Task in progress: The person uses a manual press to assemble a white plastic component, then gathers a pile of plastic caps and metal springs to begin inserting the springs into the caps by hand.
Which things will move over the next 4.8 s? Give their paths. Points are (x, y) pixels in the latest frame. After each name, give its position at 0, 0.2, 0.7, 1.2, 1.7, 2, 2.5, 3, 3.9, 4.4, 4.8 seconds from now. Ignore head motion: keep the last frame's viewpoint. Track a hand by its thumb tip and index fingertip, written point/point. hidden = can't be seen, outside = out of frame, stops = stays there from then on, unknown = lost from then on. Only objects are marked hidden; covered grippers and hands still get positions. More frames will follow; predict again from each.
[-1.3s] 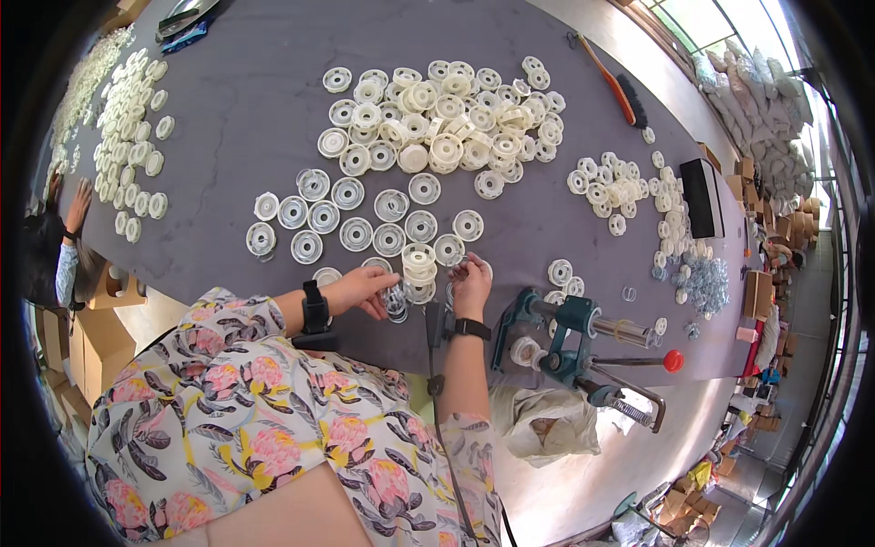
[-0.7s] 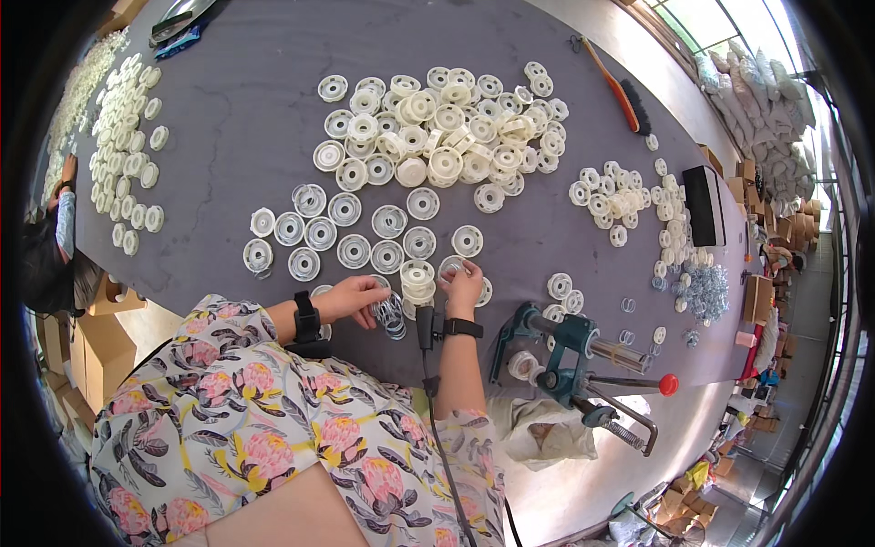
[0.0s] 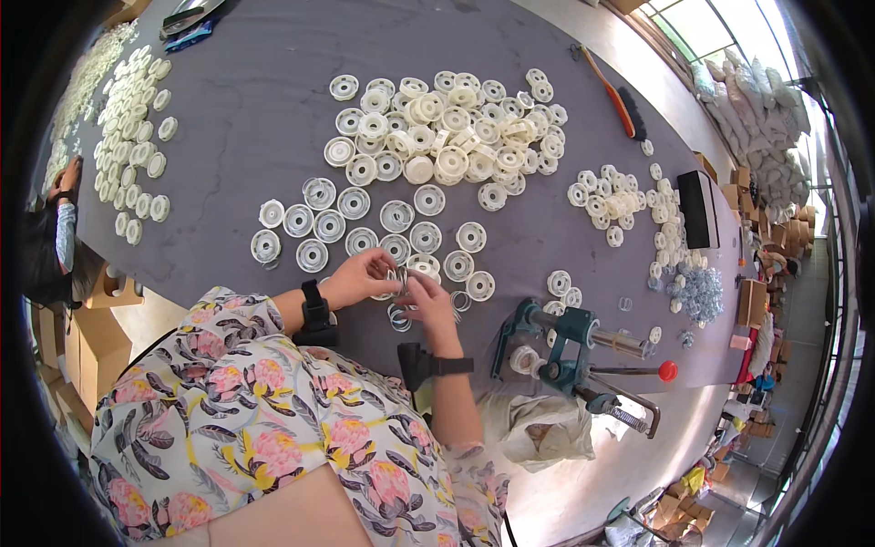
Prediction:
metal coil spring: (401, 280) (398, 289) (407, 297) (415, 293) (491, 298) (483, 286) stops
metal coil spring: (396, 279) (394, 287) (403, 293) (410, 273) (397, 282) (386, 282) (403, 290) (414, 284) (398, 251) stops
metal coil spring: (392, 276) (390, 285) (401, 290) (408, 267) (396, 273) (385, 274) (399, 285) (407, 278) (393, 247) stops
left hand: (398, 286)/(392, 271) (402, 301)/(403, 276) (401, 281)/(403, 281) (403, 282)/(410, 263) (392, 261)/(391, 260) (388, 267)/(384, 265) (401, 273)/(398, 271) (397, 298)/(410, 268) (387, 237)/(380, 274) (394, 262)/(401, 233) (398, 253)/(396, 249)
right hand: (416, 278)/(416, 270) (411, 285)/(408, 277) (402, 300)/(413, 279) (408, 298)/(413, 283) (495, 297)/(494, 292) (490, 293)/(495, 290) (398, 301)/(413, 284) (406, 303)/(419, 279) (420, 263)/(414, 243) (413, 283)/(409, 254) (405, 283)/(409, 252)

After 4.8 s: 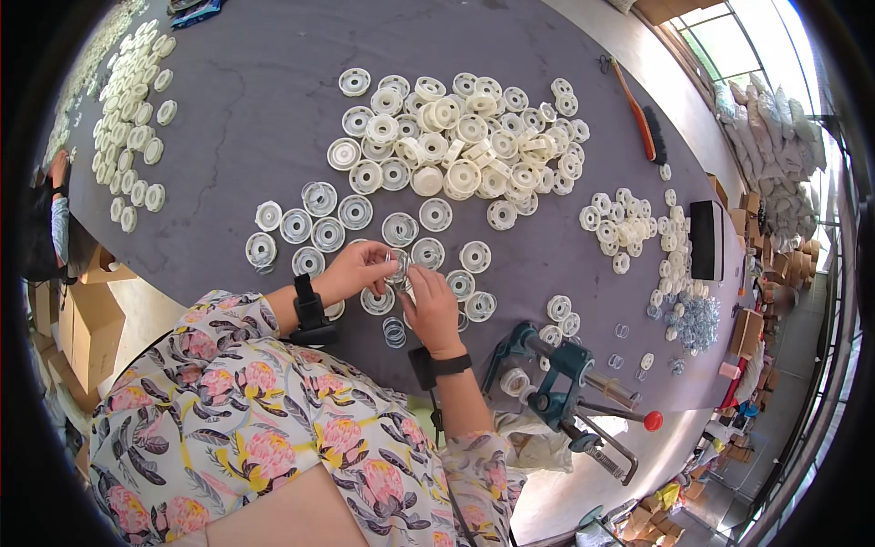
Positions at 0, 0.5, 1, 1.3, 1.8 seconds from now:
metal coil spring: (401, 271) (452, 269) (486, 260) stops
metal coil spring: (395, 261) (378, 252) (427, 219) (432, 218) (426, 224)
left hand: (399, 269)/(397, 262) (391, 267)/(387, 243) (427, 239)/(430, 210) (421, 235)/(435, 213) (404, 256)/(412, 234)
right hand: (403, 297)/(410, 268) (444, 276)/(458, 262) (490, 269)/(492, 265) (487, 269)/(496, 260) (484, 265)/(492, 262)

